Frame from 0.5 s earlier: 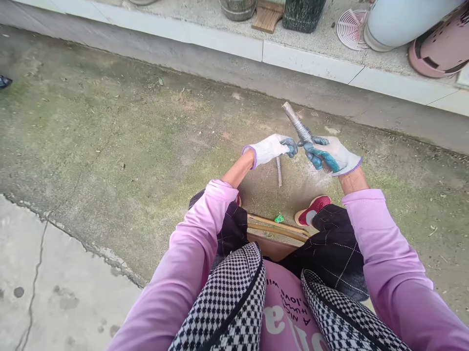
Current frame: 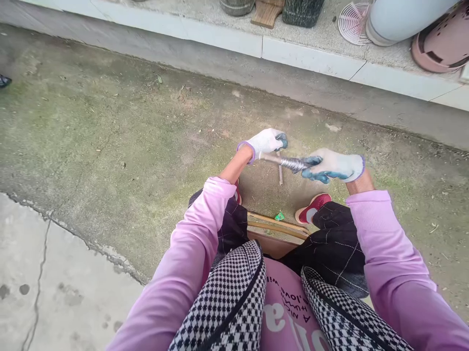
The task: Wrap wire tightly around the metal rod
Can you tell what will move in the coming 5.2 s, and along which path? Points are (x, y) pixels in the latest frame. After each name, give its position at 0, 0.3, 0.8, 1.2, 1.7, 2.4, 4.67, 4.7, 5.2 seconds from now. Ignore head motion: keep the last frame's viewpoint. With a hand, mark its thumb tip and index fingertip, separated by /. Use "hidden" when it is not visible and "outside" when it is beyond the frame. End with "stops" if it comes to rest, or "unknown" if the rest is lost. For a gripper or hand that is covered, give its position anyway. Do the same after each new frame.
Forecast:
wire-wrapped metal rod: (292, 164) (297, 161) (310, 137) (322, 176) (310, 175) (298, 174) (302, 165) (303, 162) (295, 183)
short thin stick: (280, 169) (281, 169) (285, 179) (286, 204) (279, 199) (285, 205) (288, 191) stops
left hand: (280, 147)/(281, 150) (282, 153)/(283, 156) (291, 165)/(297, 167) (283, 194)/(284, 197) (282, 193)/(282, 193) (286, 191)/(286, 190) (293, 179)/(293, 178) (293, 180)/(293, 179) (284, 177)/(284, 179)
right hand: (299, 178)/(300, 175) (303, 169)/(308, 169) (305, 158)/(312, 154) (319, 206)/(312, 189) unknown

